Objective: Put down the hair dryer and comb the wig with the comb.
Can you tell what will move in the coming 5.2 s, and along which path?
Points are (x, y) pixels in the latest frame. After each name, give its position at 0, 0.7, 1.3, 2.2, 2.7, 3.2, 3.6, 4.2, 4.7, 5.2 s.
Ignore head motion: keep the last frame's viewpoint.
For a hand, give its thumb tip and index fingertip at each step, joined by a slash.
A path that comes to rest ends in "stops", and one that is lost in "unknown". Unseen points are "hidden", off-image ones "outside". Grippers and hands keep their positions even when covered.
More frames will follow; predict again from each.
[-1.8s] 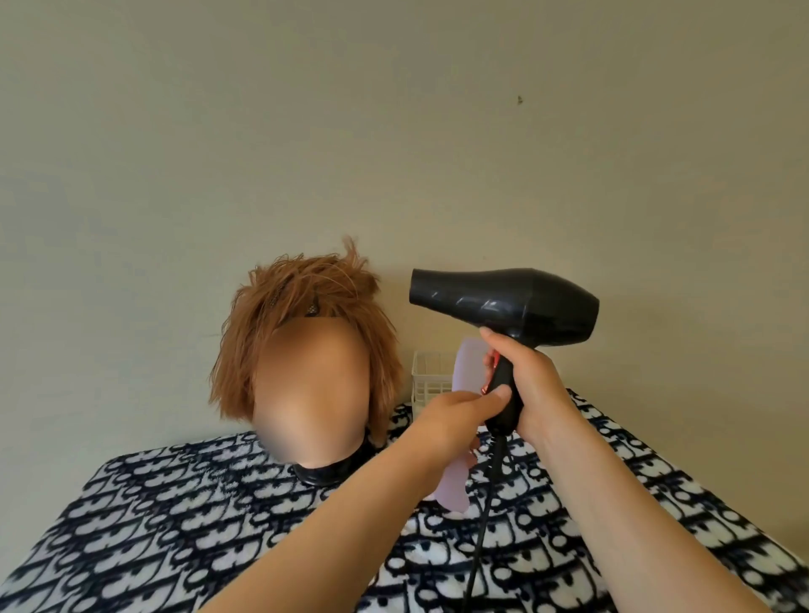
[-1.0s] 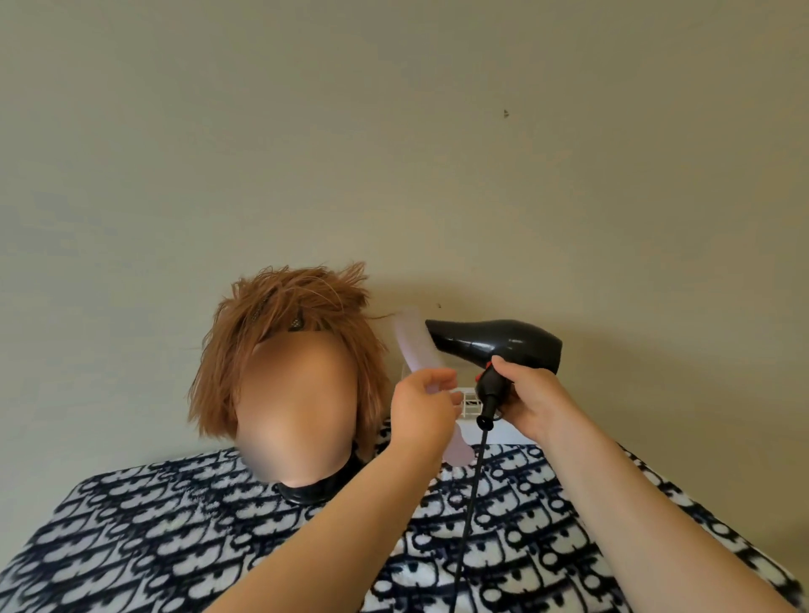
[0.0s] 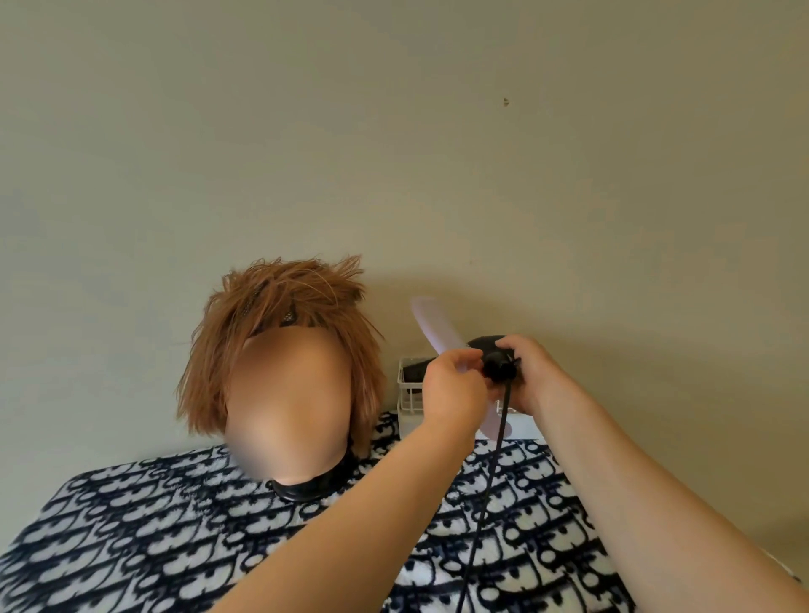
black hair dryer: (487, 354) (486, 363) (413, 378) stops
lilac plastic comb: (450, 348) (442, 351) (407, 304) (339, 258) (290, 265) (289, 411) (314, 287) (319, 270) (386, 258) (393, 445)
left hand: (467, 380)/(481, 354) (458, 378)/(470, 358) (409, 351)/(423, 334) (281, 331)/(272, 323) (248, 190)/(287, 266) (242, 205)/(293, 283) (248, 212)/(291, 283) (286, 287)/(282, 286) (285, 242)/(291, 237) (303, 277)/(302, 271)
right hand: (492, 350)/(481, 358) (498, 354)/(487, 366) (429, 301)/(421, 317) (322, 250)/(326, 268) (296, 266)/(310, 275) (291, 404)/(285, 404) (333, 292)/(330, 298) (340, 275)/(338, 278) (375, 250)/(380, 263) (381, 428)/(377, 436)

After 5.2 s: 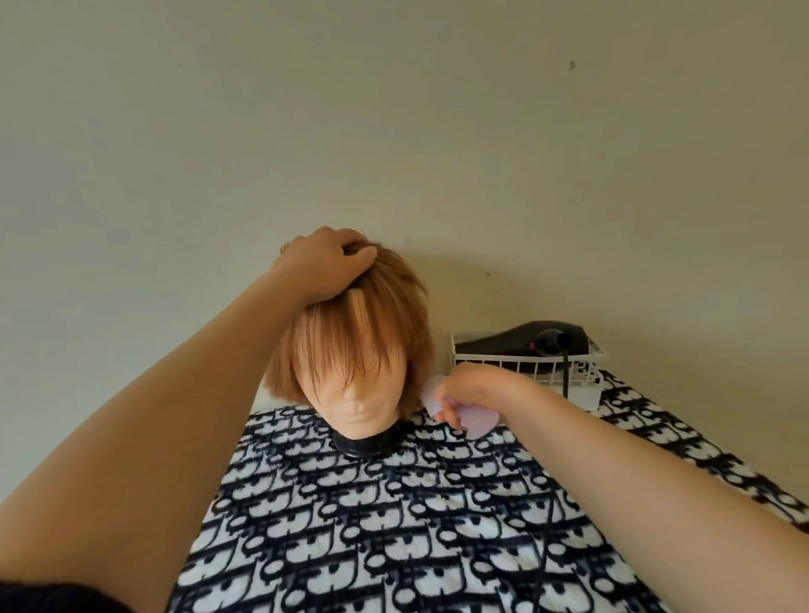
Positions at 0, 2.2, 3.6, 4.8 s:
lilac plastic comb: (458, 409) (420, 289) (488, 322) (276, 412)
mannequin head with auburn wig: (354, 345) (334, 357) (373, 346) (354, 356)
left hand: (374, 246)/(367, 242) (362, 259)/(360, 256) (381, 258)/(366, 262) (272, 381)/(271, 395)
right hand: (444, 395)/(444, 400) (409, 268)/(405, 280) (465, 286)/(463, 294) (314, 247)/(310, 260)

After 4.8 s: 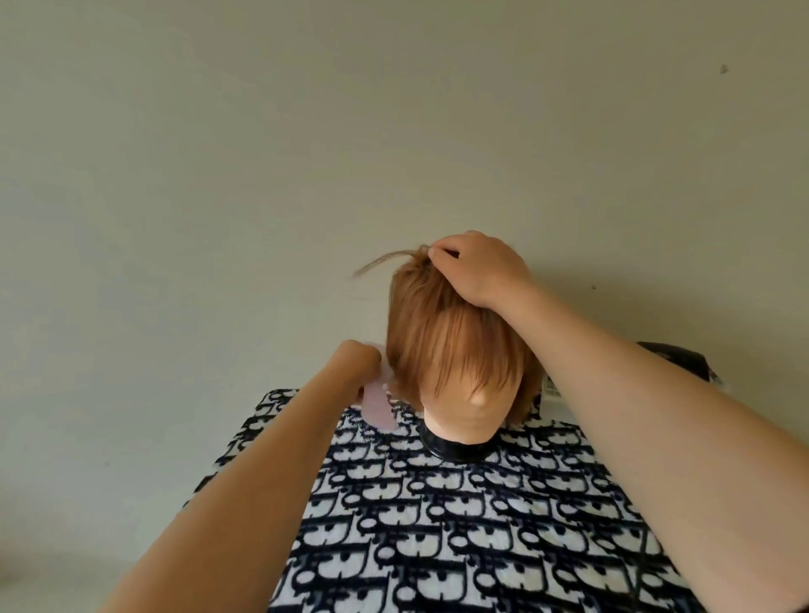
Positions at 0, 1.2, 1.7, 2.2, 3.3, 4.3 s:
lilac plastic comb: (378, 389) (337, 385) (345, 385) (354, 385) (442, 443) (510, 289)
left hand: (377, 362)/(376, 374) (318, 362)/(318, 371) unknown
right hand: (433, 245)/(425, 256) (450, 242)/(441, 265) (451, 240)/(446, 251) (450, 220)/(448, 212) (499, 411)/(483, 421) (543, 293)/(532, 291)

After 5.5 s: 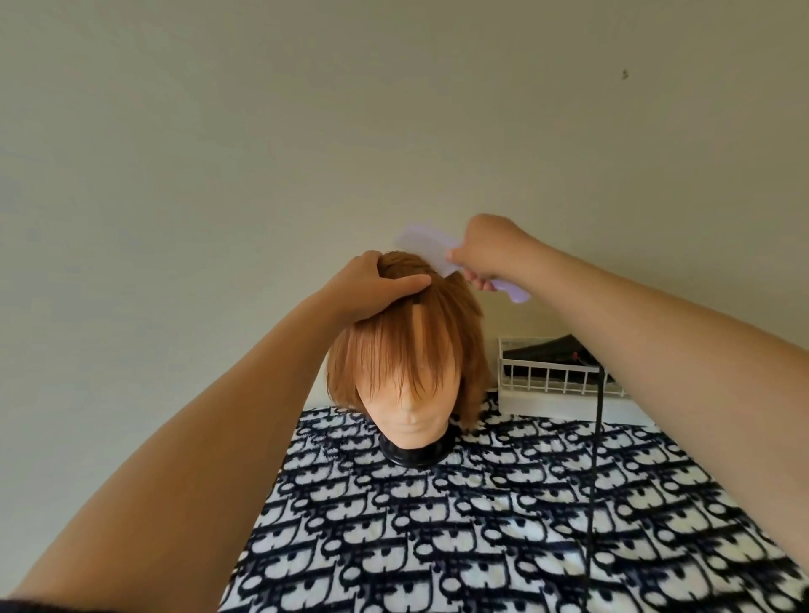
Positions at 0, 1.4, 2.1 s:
lilac plastic comb: (455, 259) (317, 356) (301, 450)
left hand: (431, 275)/(397, 267) (310, 356)/(302, 366) (297, 429)/(298, 436)
right hand: (450, 250)/(461, 266) (374, 280)/(389, 253) (374, 280)/(390, 249)

